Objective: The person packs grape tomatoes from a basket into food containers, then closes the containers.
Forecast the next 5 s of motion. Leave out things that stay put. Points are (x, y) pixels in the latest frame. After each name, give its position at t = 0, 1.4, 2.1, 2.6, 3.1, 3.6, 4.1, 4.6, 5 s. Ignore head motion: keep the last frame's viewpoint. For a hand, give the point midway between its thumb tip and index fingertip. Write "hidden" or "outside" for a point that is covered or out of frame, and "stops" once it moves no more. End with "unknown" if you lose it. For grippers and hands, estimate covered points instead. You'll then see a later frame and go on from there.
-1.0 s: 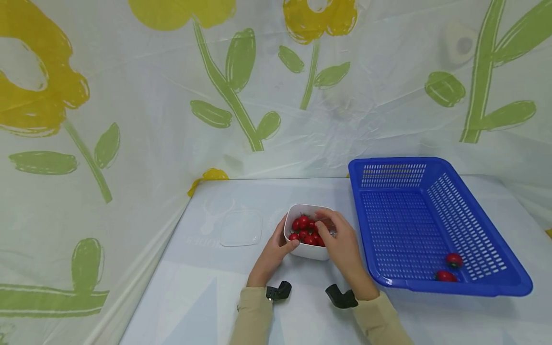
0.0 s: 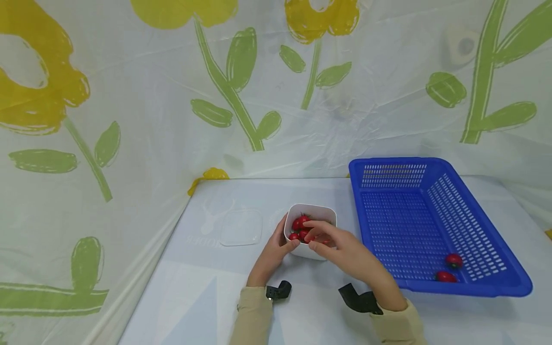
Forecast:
red grape tomato: (445, 277) (445, 277) (445, 277) (445, 277) (445, 277) (439, 276) (444, 271) (447, 249) (458, 247)
right hand: (305, 237) (390, 248) (435, 246) (440, 256) (435, 269) (434, 278) (437, 276) (437, 250) (447, 248)

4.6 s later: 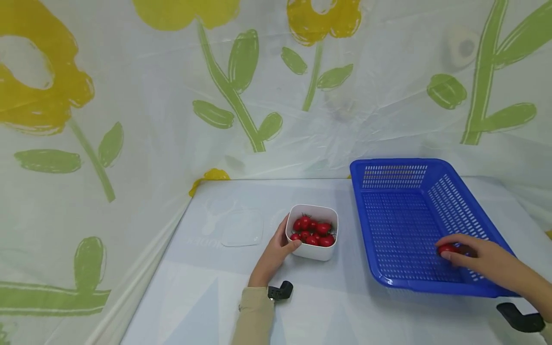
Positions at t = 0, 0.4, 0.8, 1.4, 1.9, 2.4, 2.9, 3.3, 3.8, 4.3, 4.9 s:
red grape tomato: (448, 250) (459, 248) (446, 244) (405, 229) (384, 222) (367, 217) (357, 217) (339, 222) (324, 228) (320, 232) (315, 230)
right hand: (438, 251) (448, 249) (439, 243) (402, 228) (381, 222) (365, 217) (354, 215) (335, 223) (320, 228) (316, 233) (317, 232)

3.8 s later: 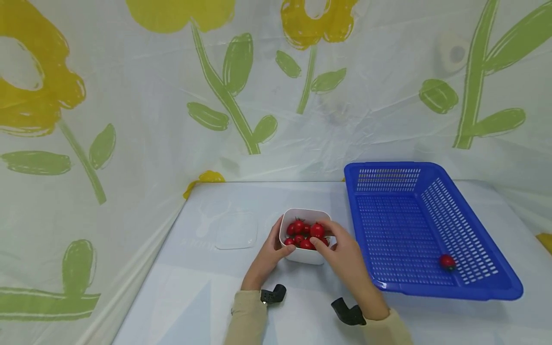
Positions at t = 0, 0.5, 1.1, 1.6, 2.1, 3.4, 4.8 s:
red grape tomato: (317, 230) (313, 234) (308, 232) (300, 234) stops
right hand: (313, 231) (310, 235) (311, 234) (311, 235) (309, 236) (350, 251) (439, 259)

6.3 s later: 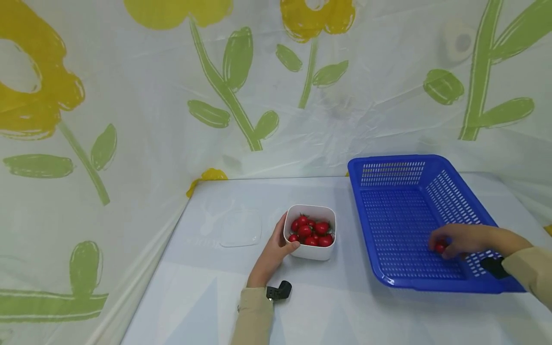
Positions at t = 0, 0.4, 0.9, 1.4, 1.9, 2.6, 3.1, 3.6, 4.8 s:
red grape tomato: (441, 246) (433, 241) (419, 232) (392, 214) (349, 218) (305, 227) (299, 234) (301, 230) hidden
right hand: (437, 257) (427, 250) (413, 239) (386, 218) (346, 220) (303, 228) (296, 236) (299, 232) (255, 241)

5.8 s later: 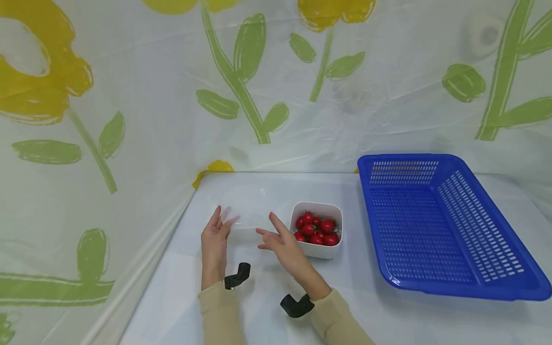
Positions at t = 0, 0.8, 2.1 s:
clear plastic lid: (246, 219) (297, 206) (315, 222)
left hand: (225, 213) (276, 207) (296, 208)
right hand: (265, 223) (325, 202) (333, 214)

